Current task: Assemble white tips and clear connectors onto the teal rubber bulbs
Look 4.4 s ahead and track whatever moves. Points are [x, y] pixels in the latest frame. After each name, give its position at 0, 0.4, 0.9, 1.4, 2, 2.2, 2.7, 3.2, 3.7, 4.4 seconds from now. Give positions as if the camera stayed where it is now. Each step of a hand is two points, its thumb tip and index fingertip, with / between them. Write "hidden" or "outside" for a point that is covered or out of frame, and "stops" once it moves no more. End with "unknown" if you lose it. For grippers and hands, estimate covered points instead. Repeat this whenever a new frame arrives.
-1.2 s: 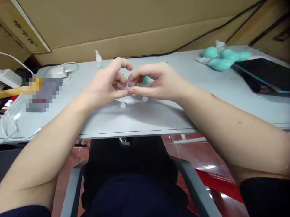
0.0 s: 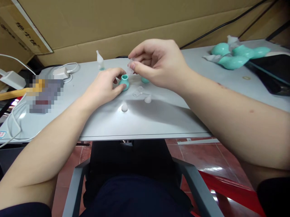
teal rubber bulb: [124, 83] [121, 83] [118, 79] [118, 79] [118, 81] [118, 83] [117, 83] [108, 74] [112, 80] [114, 83]
clear plastic connector: [130, 68] [128, 75] [128, 71] [128, 74] [128, 76] [128, 78] [128, 77] [120, 66] [124, 76] [126, 77]
white nozzle tip: [124, 107] [124, 107] [124, 107] [124, 107] [124, 107] [124, 107] [124, 107] [124, 107] [123, 106] [132, 76]
left hand: [121, 85]/[126, 79] [125, 84]/[127, 80] [128, 77]/[127, 80] [127, 76]/[123, 81] [124, 81]/[125, 81] [123, 84]/[126, 83] [129, 81]/[129, 86] [121, 69]/[122, 70] [119, 80]/[122, 80] [125, 81]/[125, 82]
right hand: [125, 67]/[130, 64] [120, 76]/[129, 68] [119, 71]/[134, 62] [121, 73]/[133, 71] [120, 77]/[128, 79] [119, 81]/[127, 80] [119, 80]/[124, 80] [118, 84]/[126, 80] [124, 104]/[125, 109] [125, 82]/[130, 72]

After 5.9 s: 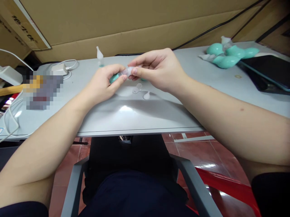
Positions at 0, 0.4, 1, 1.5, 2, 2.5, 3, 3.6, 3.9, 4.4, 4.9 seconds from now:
teal rubber bulb: [114, 78] [114, 79] [115, 80] [115, 79] [115, 81] [116, 83] [116, 83] [118, 87] [121, 89] [121, 87] [118, 85]
clear plastic connector: [124, 74] [124, 75] [124, 77] [124, 75] [124, 77] [125, 80] [125, 80] [126, 84] [127, 87] [127, 86] [125, 83]
white nozzle tip: [130, 71] [129, 74] [133, 74] [133, 72] [134, 74] [133, 76] [133, 77] [134, 79] [133, 82] [130, 87] [128, 93]
left hand: [126, 75]/[129, 78] [125, 78]/[128, 81] [124, 80]/[124, 82] [124, 78]/[125, 80] [123, 81]/[124, 84] [123, 83]/[122, 87] [123, 84]/[121, 89] [125, 88]/[120, 92] [127, 92]/[123, 95] [128, 88]/[124, 92] [125, 86]/[122, 89]
right hand: [121, 75]/[129, 67] [121, 79]/[128, 74] [121, 81]/[128, 78] [121, 79]/[131, 74] [121, 77]/[130, 77] [121, 85]/[129, 80] [122, 84]/[127, 81] [127, 86]/[129, 84] [122, 92]/[131, 87] [120, 90]/[132, 85] [122, 87]/[126, 84]

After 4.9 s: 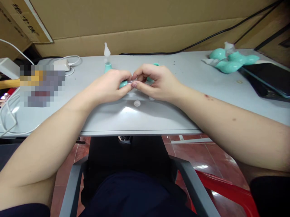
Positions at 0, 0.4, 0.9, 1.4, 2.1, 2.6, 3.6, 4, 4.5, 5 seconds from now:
white nozzle tip: hidden hidden hidden hidden hidden [147, 79] [140, 82] [140, 82] [142, 75] [142, 82]
left hand: [131, 85]/[127, 89] [130, 86]/[126, 88] [130, 83]/[127, 85] [127, 83]/[128, 83] [132, 89]/[131, 87] [136, 89]/[136, 88] [133, 86]/[132, 88] [132, 86]/[132, 87] [131, 82]/[132, 82] [133, 86]/[133, 90]
right hand: [128, 86]/[132, 83] [130, 88]/[130, 82] [134, 97]/[145, 93] [139, 97]/[148, 95] [148, 95]/[149, 96] [139, 90]/[142, 73] [133, 90]/[141, 81] [130, 91]/[140, 84] [133, 83]/[140, 74] [134, 88]/[142, 81]

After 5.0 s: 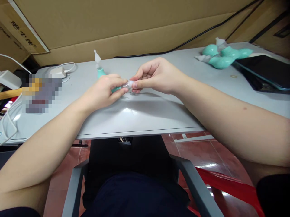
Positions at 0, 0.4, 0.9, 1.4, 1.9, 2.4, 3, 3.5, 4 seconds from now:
teal rubber bulb: [116, 90] [113, 87] [110, 82] [110, 89] [111, 88] [114, 86] [115, 86] [115, 86] [116, 81]
clear plastic connector: [126, 86] [123, 83] [119, 75] [115, 75] [113, 74] [111, 74] [114, 74] [114, 75] [114, 71]
white nozzle tip: [131, 84] [129, 80] [127, 71] [118, 67] [114, 66] [108, 66] [113, 66] [113, 67] [113, 62]
left hand: [124, 89]/[126, 92] [123, 86]/[128, 90] [122, 79]/[125, 72] [117, 73]/[116, 71] [113, 78]/[116, 71] [115, 76]/[116, 67] [113, 78]/[117, 69] [112, 82]/[117, 67] [116, 75]/[118, 62]
right hand: [123, 91]/[132, 83] [120, 87]/[132, 81] [126, 73]/[133, 71] [132, 82]/[133, 83] [132, 87]/[131, 87] [131, 90]/[130, 88] [130, 93]/[127, 93] [135, 91]/[129, 92] [134, 93]/[129, 94]

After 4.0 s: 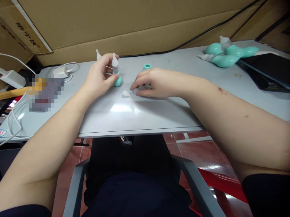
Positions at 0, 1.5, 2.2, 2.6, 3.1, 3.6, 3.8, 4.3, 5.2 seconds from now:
white nozzle tip: [126, 93] [126, 93] [126, 93] [127, 94] [135, 84] [140, 80] [162, 46] [151, 71] [141, 93]
clear plastic connector: [135, 90] [133, 83] [123, 67] [120, 70] [119, 66] [119, 63] [122, 68] [126, 92] [124, 100]
left hand: [118, 74]/[119, 61] [130, 89]/[138, 75] [131, 70]/[124, 65] [129, 71]/[120, 69] [124, 69]/[123, 58] [128, 66]/[126, 54] [131, 71]/[125, 62] [126, 99]/[123, 96] [121, 106]/[120, 104]
right hand: [136, 92]/[131, 93] [126, 87]/[134, 81] [139, 60]/[153, 61] [128, 96]/[122, 97] [132, 92]/[130, 86] [135, 87]/[137, 81] [147, 53]/[161, 43] unknown

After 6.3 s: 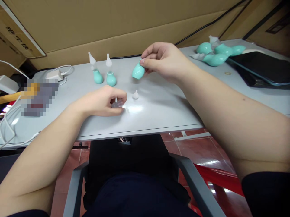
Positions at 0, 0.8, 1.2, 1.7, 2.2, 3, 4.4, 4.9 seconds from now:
clear plastic connector: [118, 104] [116, 93] [103, 66] [104, 65] [112, 79] [124, 86] [139, 72] [140, 73]
teal rubber bulb: [139, 71] [135, 79] [137, 74] [135, 76] [133, 82] stops
left hand: [117, 110]/[115, 108] [121, 97]/[114, 94] [115, 66]/[101, 67] [113, 67]/[103, 68] [123, 85]/[112, 82] [128, 94]/[127, 71] [94, 69]/[87, 61] [100, 68]/[91, 65]
right hand: [132, 72]/[142, 59] [131, 80]/[139, 76] [129, 73]/[144, 70] [134, 75]/[139, 71] [128, 85]/[135, 75] [121, 91]/[122, 86] [133, 81]/[133, 72] [136, 79]/[131, 71]

